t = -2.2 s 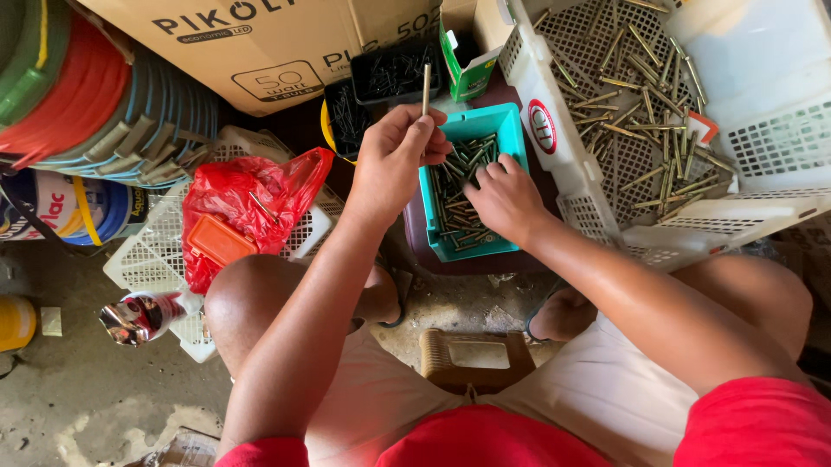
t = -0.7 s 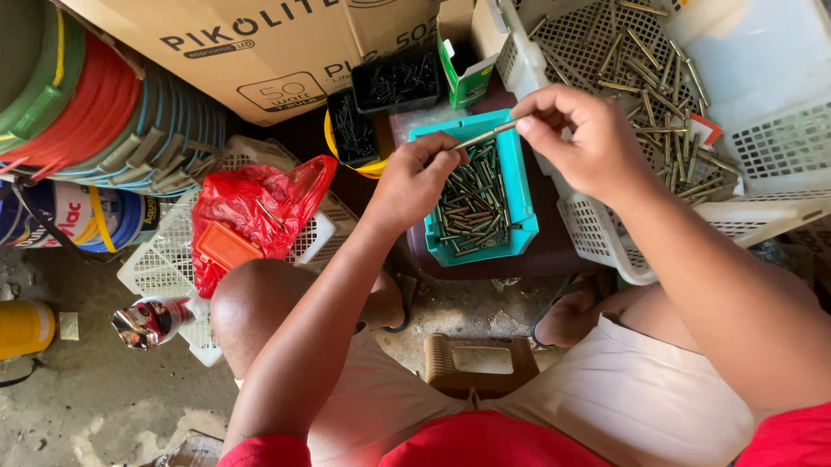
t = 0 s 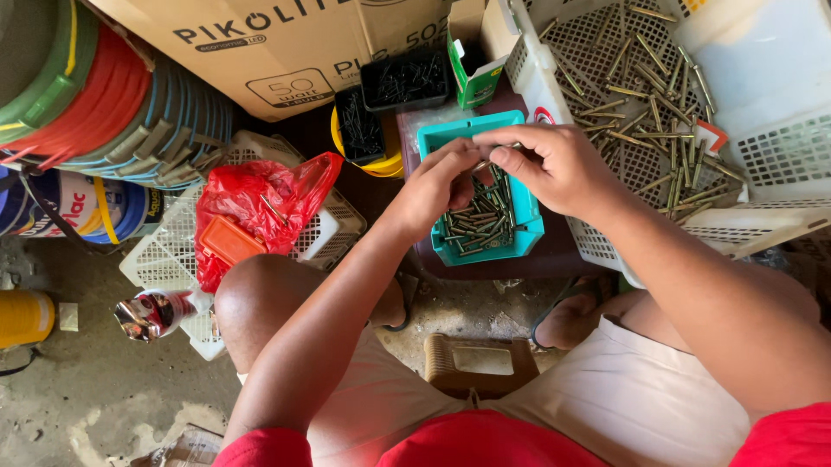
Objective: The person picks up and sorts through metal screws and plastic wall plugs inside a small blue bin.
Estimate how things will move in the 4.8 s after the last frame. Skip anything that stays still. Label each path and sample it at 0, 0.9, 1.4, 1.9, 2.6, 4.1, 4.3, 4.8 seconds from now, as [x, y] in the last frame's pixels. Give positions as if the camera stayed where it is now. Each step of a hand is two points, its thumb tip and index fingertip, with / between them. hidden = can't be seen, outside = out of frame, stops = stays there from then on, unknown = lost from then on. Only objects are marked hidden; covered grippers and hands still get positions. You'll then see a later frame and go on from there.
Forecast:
brass-colored anchor bolt with sleeve: [484, 156] [456, 113] [457, 113] [462, 116] [457, 125] [496, 133] [496, 132] [495, 141]
left hand: [473, 151]/[491, 160] [441, 126]/[453, 135] [440, 128]/[452, 136] [444, 131]/[458, 139] [429, 121]/[459, 138] [460, 129]/[481, 158] [461, 129]/[483, 158] [475, 145]/[481, 156]
right hand: [493, 146]/[477, 138] [491, 242]/[496, 251] [468, 246]/[477, 252] [472, 261]/[479, 260] [462, 191]/[459, 176] [530, 107]/[531, 94] [522, 118]/[520, 108] [483, 158]/[495, 99]

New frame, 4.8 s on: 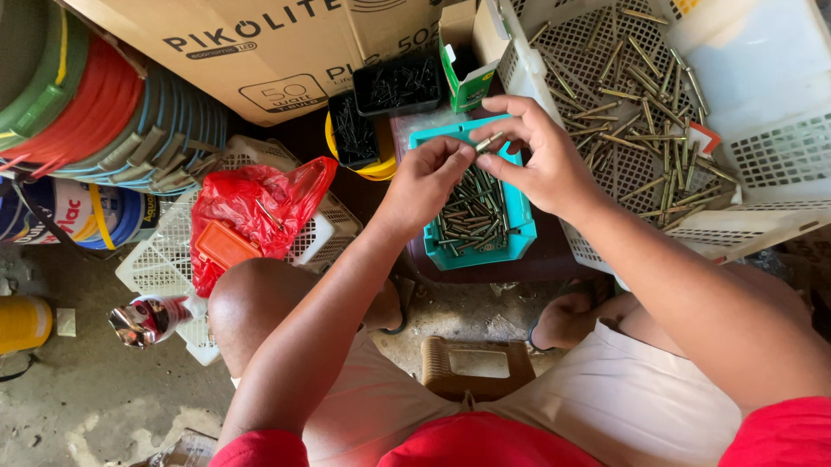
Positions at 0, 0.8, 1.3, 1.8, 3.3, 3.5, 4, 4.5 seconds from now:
brass-colored anchor bolt with sleeve: [487, 145] [469, 129] [470, 131] [471, 133] [488, 157] [489, 159] [489, 159] [470, 145]
left hand: [467, 149]/[473, 160] [448, 139]/[458, 148] [448, 142]/[458, 150] [449, 143]/[458, 153] [469, 158]/[469, 174] [471, 160]/[472, 176] [475, 158]/[475, 173] [452, 147]/[460, 159]
right hand: [475, 163]/[486, 103] [487, 248]/[496, 255] [489, 259]/[496, 271] [476, 235]/[484, 252] [510, 149]/[513, 154] [508, 151]/[513, 155] [494, 162]/[492, 124] [460, 215]/[461, 225]

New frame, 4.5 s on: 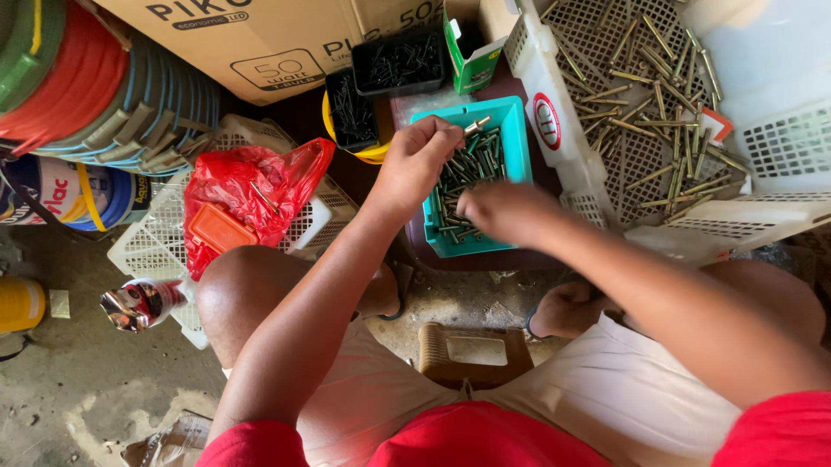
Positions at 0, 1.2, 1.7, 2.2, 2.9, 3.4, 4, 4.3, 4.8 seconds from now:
brass-colored anchor bolt with sleeve: [474, 127] [478, 129] [478, 129] [467, 120] [478, 136] [481, 146] stops
left hand: [455, 129]/[463, 142] [458, 130]/[465, 145] [456, 130]/[464, 144] [445, 126]/[448, 139] [465, 139]/[453, 148] [478, 148]/[461, 150] stops
right hand: [462, 201]/[463, 211] [469, 246]/[477, 255] [463, 251]/[462, 247] [506, 143]/[495, 127] [505, 134]/[500, 122] [511, 120]/[513, 164] [500, 125]/[510, 150] [503, 126]/[518, 158] [498, 129]/[504, 153]

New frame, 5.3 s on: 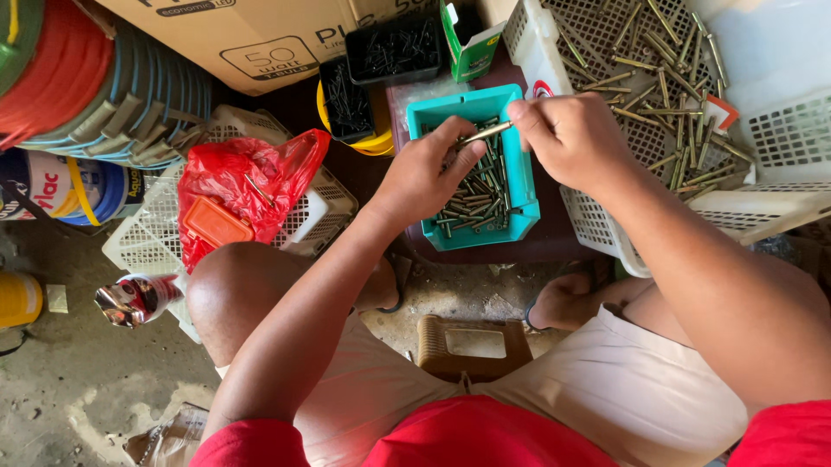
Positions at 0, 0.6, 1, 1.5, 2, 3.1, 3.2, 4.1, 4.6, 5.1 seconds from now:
brass-colored anchor bolt with sleeve: [486, 132] [450, 75] [453, 79] [456, 78] [471, 111] [545, 120] [584, 98] hidden hidden hidden
left hand: [480, 147]/[475, 137] [444, 104]/[431, 131] [445, 106]/[435, 131] [446, 105]/[435, 130] [456, 130]/[441, 148] [518, 149]/[501, 133] [512, 144]/[498, 123] [479, 126]/[463, 119] [481, 129]/[463, 121] [466, 130]/[450, 121]
right hand: [511, 102]/[530, 149] [496, 202]/[495, 209] [491, 215]/[498, 226] [501, 163]/[489, 164] [522, 113]/[502, 105] [576, 110]/[563, 105] [620, 89]/[607, 84] [673, 112]/[669, 115] [650, 132]/[653, 127] [570, 104]/[564, 101]

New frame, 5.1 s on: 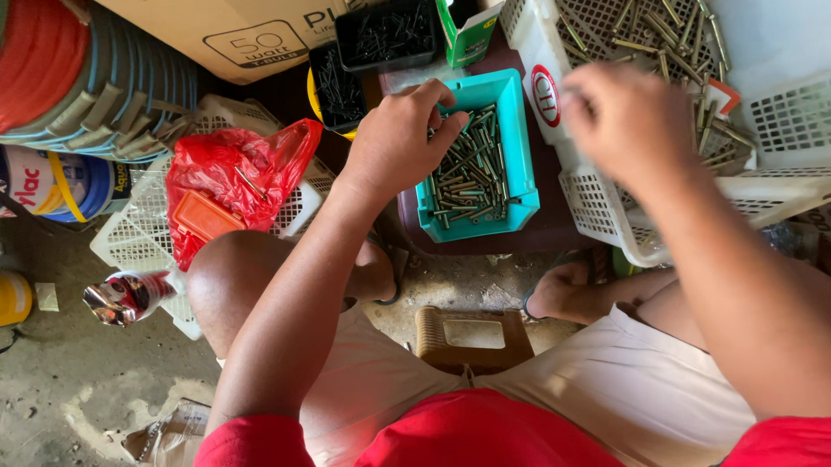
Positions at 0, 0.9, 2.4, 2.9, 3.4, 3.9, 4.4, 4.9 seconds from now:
thin metal bolt: hidden hidden hidden [448, 85] [452, 86] [442, 82] [447, 79] [456, 67]
left hand: [463, 117]/[446, 109] [454, 122]/[439, 114] [448, 148]/[444, 127] [425, 110]/[429, 107] [431, 114]/[431, 107] [421, 112]/[421, 106] [426, 113]/[425, 107] [432, 102]/[436, 94]
right hand: [571, 89]/[565, 86] [466, 201]/[480, 213] [475, 134]/[478, 120] [469, 156]/[471, 152] [468, 201]/[465, 198] [466, 209]/[466, 204] [476, 202]/[478, 203] [482, 217]/[489, 226]

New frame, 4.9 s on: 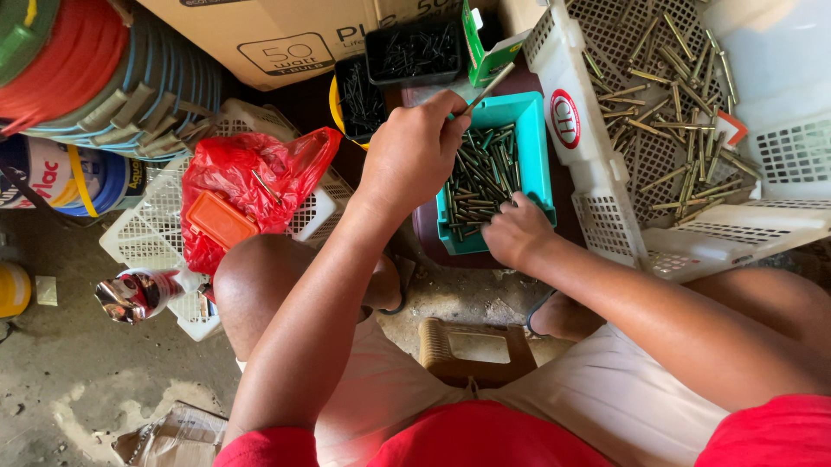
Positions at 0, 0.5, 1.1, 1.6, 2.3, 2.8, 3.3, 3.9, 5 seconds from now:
thin metal bolt: [487, 90] [487, 85] [483, 86] [487, 86] [479, 81] [478, 82] [464, 84] [473, 96] [513, 136]
left hand: [462, 121]/[465, 114] [462, 120]/[463, 113] [456, 118]/[458, 108] [462, 116]/[459, 114] [457, 110]/[451, 108] [455, 114]/[454, 108] [440, 116]/[441, 111] [444, 117]/[447, 116] [489, 143]/[507, 132]
right hand: [493, 232]/[499, 241] [491, 228]/[495, 232] [482, 190]/[477, 169] [477, 227]/[473, 227] [479, 168]/[473, 130] [478, 207]/[469, 193] [468, 148]/[468, 142] [491, 132]/[485, 118] [538, 126]/[522, 114]

